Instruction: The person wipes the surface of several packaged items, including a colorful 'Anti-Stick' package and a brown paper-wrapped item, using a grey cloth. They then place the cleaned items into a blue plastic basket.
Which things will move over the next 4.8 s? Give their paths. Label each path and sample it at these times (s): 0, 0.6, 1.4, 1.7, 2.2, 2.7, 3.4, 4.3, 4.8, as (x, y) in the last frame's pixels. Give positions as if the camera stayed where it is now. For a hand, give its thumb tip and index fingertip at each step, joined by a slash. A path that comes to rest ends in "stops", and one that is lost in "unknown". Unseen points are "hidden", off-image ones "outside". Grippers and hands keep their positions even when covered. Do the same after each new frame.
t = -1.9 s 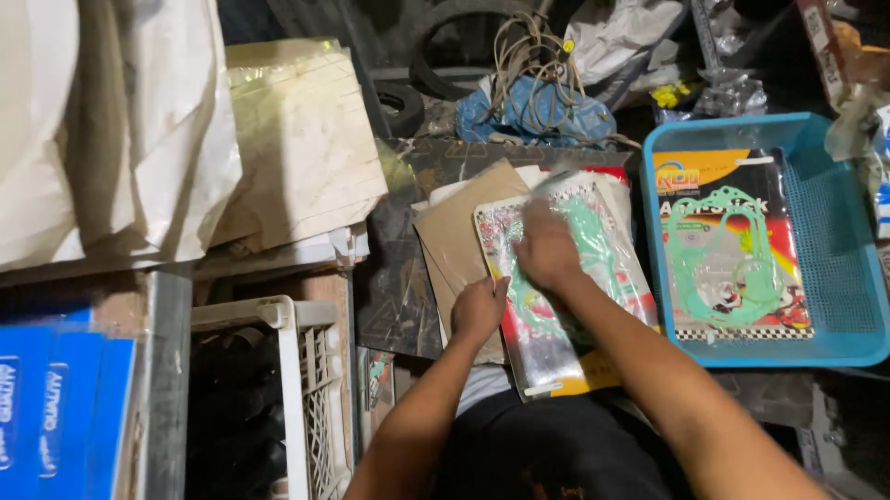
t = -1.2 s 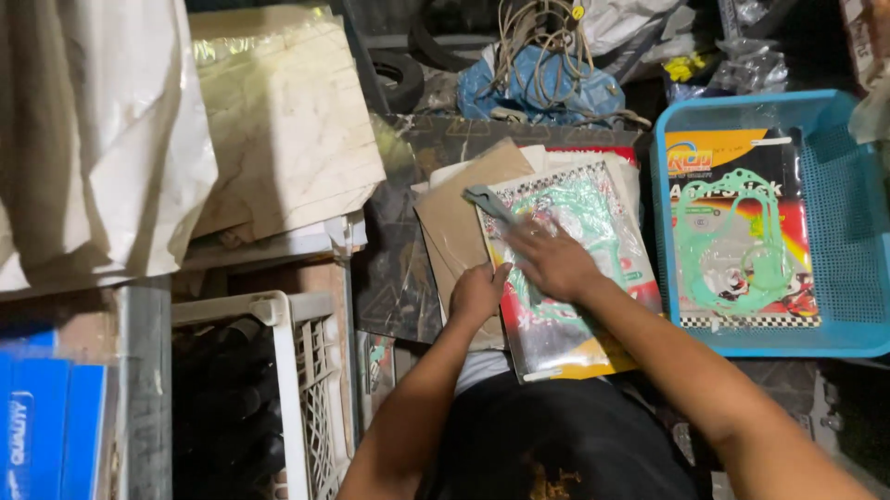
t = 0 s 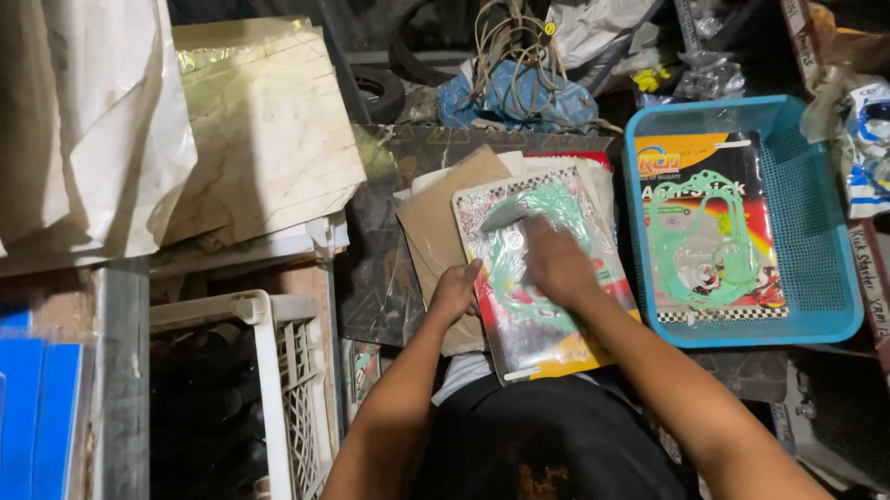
grey cloth: (503, 214) (561, 229) (556, 198) (598, 190) (544, 225) (512, 234) (602, 211) (530, 245) (692, 272)
colorful Anti-Stick gasket package: (545, 272) (544, 270) (544, 243) (544, 241) (538, 235) (538, 234) (502, 219) (504, 195) (571, 179)
left hand: (477, 263)/(484, 283) (474, 258)/(481, 277) (488, 258)/(491, 260) (485, 255)/(489, 257) (479, 252)/(491, 258) (482, 257)/(490, 261) (469, 252)/(472, 246) (457, 239)/(464, 236) (485, 184)/(522, 186)
right hand: (523, 253)/(524, 219) (523, 296)/(530, 258) (530, 253)/(535, 215) (560, 238)/(577, 207) (525, 287)/(532, 246) (493, 298)/(496, 258) (565, 259)/(576, 222) (558, 288)/(535, 263) (721, 268)/(736, 243)

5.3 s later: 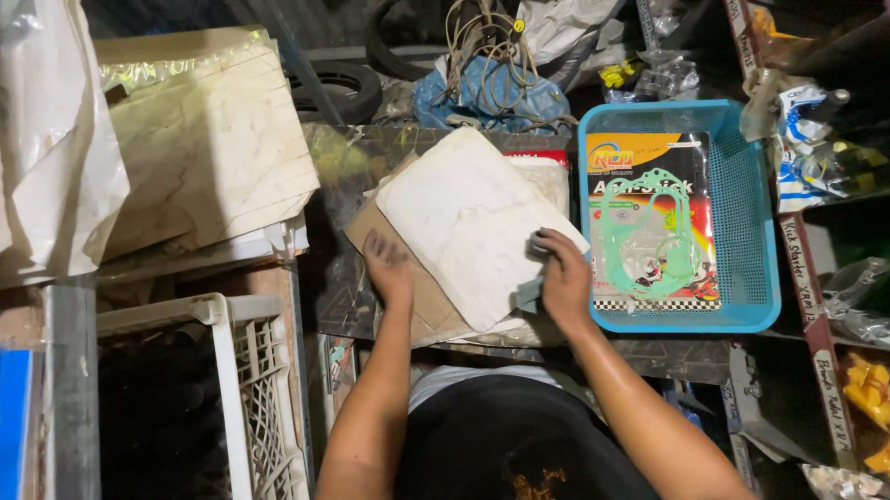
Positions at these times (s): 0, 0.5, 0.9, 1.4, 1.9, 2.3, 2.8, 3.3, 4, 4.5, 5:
grey cloth: (533, 285) (502, 264) (519, 332) (499, 270) (465, 274) (447, 250) (472, 244) (501, 268) (503, 344) (495, 348) (529, 289)
colorful Anti-Stick gasket package: (480, 226) (465, 231) (471, 229) (470, 230) (484, 228) (498, 228) (499, 233) (494, 230) (492, 235) (487, 230) (483, 232)
left hand: (378, 240)/(369, 231) (456, 274)/(433, 238) (455, 301)/(436, 243) (457, 301)/(410, 248) (459, 300)/(419, 247) (469, 301)/(430, 243) (468, 305)/(431, 245) (469, 318)/(433, 244) (465, 326)/(432, 249) (467, 322)/(430, 247) (459, 277)/(428, 246)
right hand: (552, 258)/(533, 241) (491, 301)/(479, 269) (480, 313)/(463, 279) (494, 237)/(503, 200) (445, 237)/(441, 208) (423, 214)/(425, 193) (451, 211)/(441, 187) (502, 228)/(517, 195) (494, 316)/(493, 277) (481, 326)/(485, 287) (556, 272)/(567, 248)

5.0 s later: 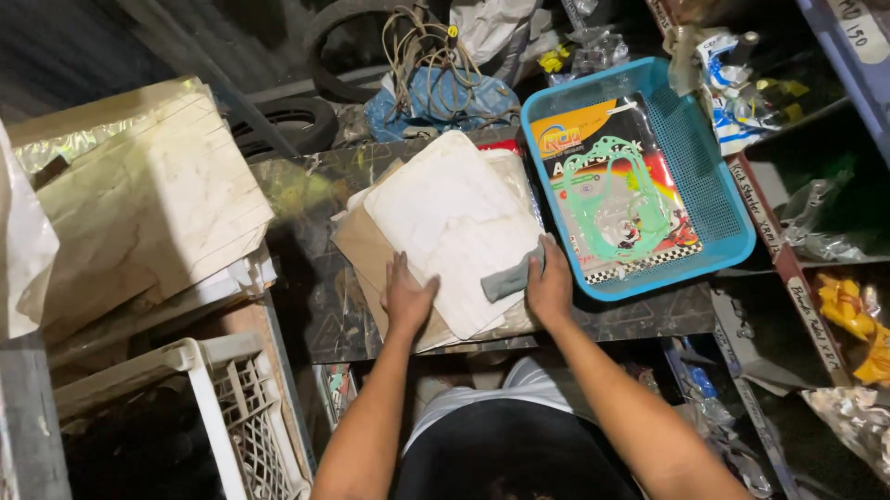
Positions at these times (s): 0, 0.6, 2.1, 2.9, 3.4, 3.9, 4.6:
grey cloth: (509, 281) (587, 282) (733, 201) (515, 279) stops
colorful Anti-Stick gasket package: (456, 232) (487, 217) (647, 202) (629, 198) stops
brown plastic-wrapped XRM package: (364, 250) (364, 250) (364, 250) (407, 258) (426, 213) (425, 183) (426, 180)
left hand: (438, 279)/(404, 254) (438, 196)/(425, 190) (602, 227)/(593, 213) (375, 298)/(360, 306) (387, 262)/(378, 262) (387, 228)/(378, 228) (382, 226)/(380, 227)
right hand: (531, 259)/(539, 235) (609, 261)/(594, 244) (708, 224)/(722, 185) (488, 247)/(488, 224) (523, 227)/(523, 220) (543, 224)/(539, 229) (548, 223)/(543, 225)

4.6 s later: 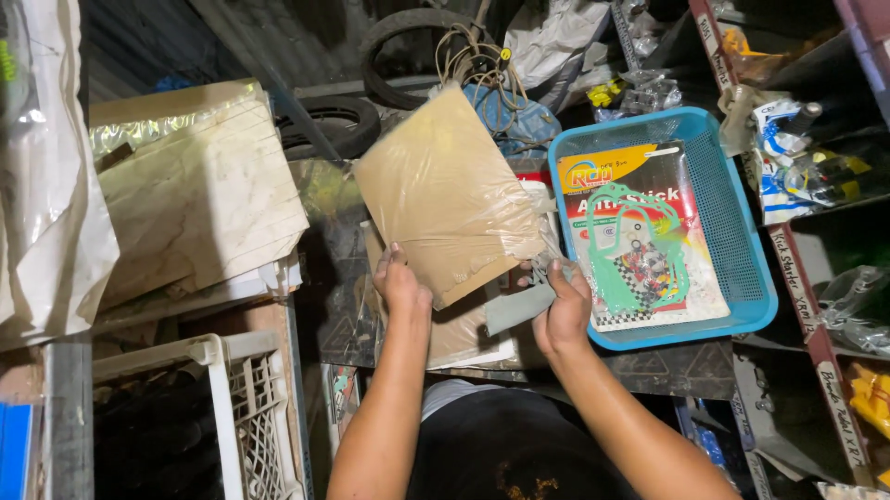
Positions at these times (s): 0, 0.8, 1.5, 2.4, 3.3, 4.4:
grey cloth: (517, 307) (517, 286) (512, 319) (548, 307) (507, 233) (453, 248)
brown plastic-wrapped XRM package: (445, 197) (456, 196) (483, 180) (478, 237) (503, 270) (511, 270)
left hand: (398, 240)/(395, 241) (432, 216)/(430, 202) (427, 194)/(428, 194) (428, 226)/(430, 230) (484, 344)/(478, 305) (494, 368)/(481, 311)
right hand: (557, 258)/(552, 259) (500, 289)/(500, 287) (500, 297)/(498, 307) (534, 264)/(536, 263) (498, 244)/(509, 215) (442, 280)/(448, 258)

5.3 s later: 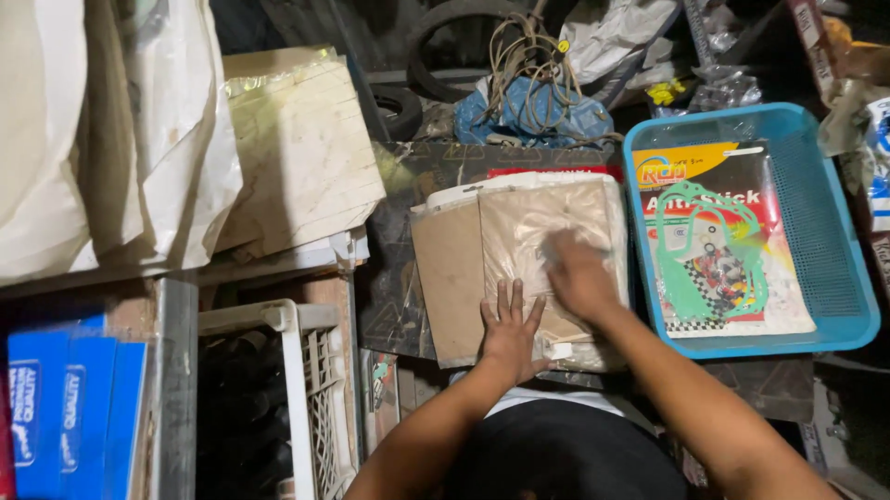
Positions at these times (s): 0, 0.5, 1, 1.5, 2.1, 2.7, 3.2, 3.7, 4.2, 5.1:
grey cloth: (570, 253) (584, 257) (525, 260) (609, 221) (585, 207) (598, 213) (535, 247) (522, 223) (576, 193) (622, 245)
brown plastic-wrapped XRM package: (548, 267) (546, 266) (553, 258) (554, 260) (554, 250) (551, 253) (542, 226) (546, 239) (533, 224) (530, 160)
left hand: (554, 364)/(540, 299) (549, 366)/(539, 299) (561, 371)/(564, 332) (525, 360)/(534, 329) (493, 307)/(483, 283) (519, 321)/(514, 325) (475, 271)/(467, 271) (479, 284)/(471, 289) (474, 261)/(469, 264) (467, 227)/(467, 219)
right hand: (548, 272)/(552, 239) (536, 278)/(548, 247) (500, 314)/(482, 289) (554, 223)/(568, 196) (539, 222)/(540, 196) (547, 215)/(564, 188) (499, 283)/(494, 253) (481, 241)/(483, 227) (547, 197)/(561, 173) (643, 214)/(620, 215)

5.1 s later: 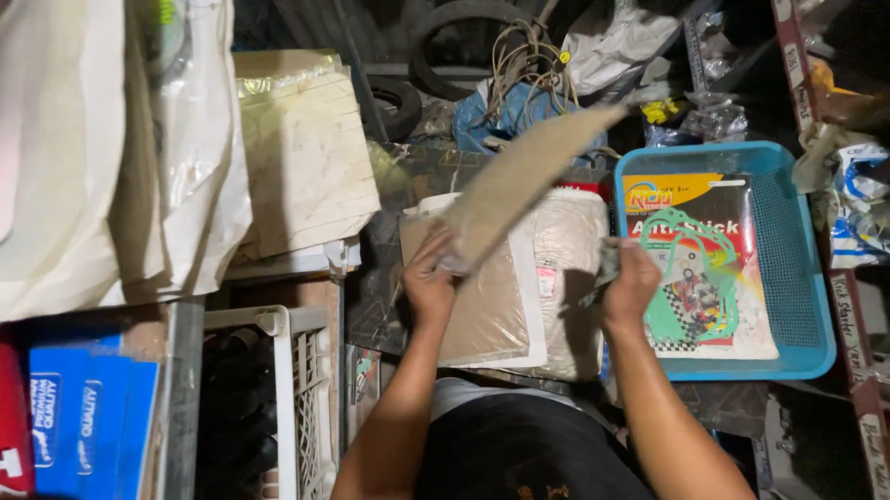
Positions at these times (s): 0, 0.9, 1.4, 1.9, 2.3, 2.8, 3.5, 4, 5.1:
grey cloth: (604, 269) (503, 286) (488, 295) (525, 232) (535, 215) (547, 201) (507, 309) (590, 273) (797, 339)
brown plastic-wrapped XRM package: (521, 183) (515, 246) (518, 252) (519, 260) (519, 262) (522, 263) (520, 264) (528, 253) (714, 282)
left hand: (457, 243)/(457, 235) (464, 301)/(461, 308) (468, 312)/(467, 315) (468, 318)/(466, 322) (467, 317)/(465, 319) (472, 319)/(469, 319) (461, 314)/(464, 310) (504, 270)/(499, 254) (643, 326)/(636, 310)
right hand: (625, 242)/(604, 241) (493, 313)/(488, 290) (483, 327)/(468, 307) (508, 256)/(508, 234) (511, 229)/(528, 199) (533, 208)/(551, 183) (508, 339)/(490, 319) (600, 301)/(577, 265) (791, 325)/(797, 313)

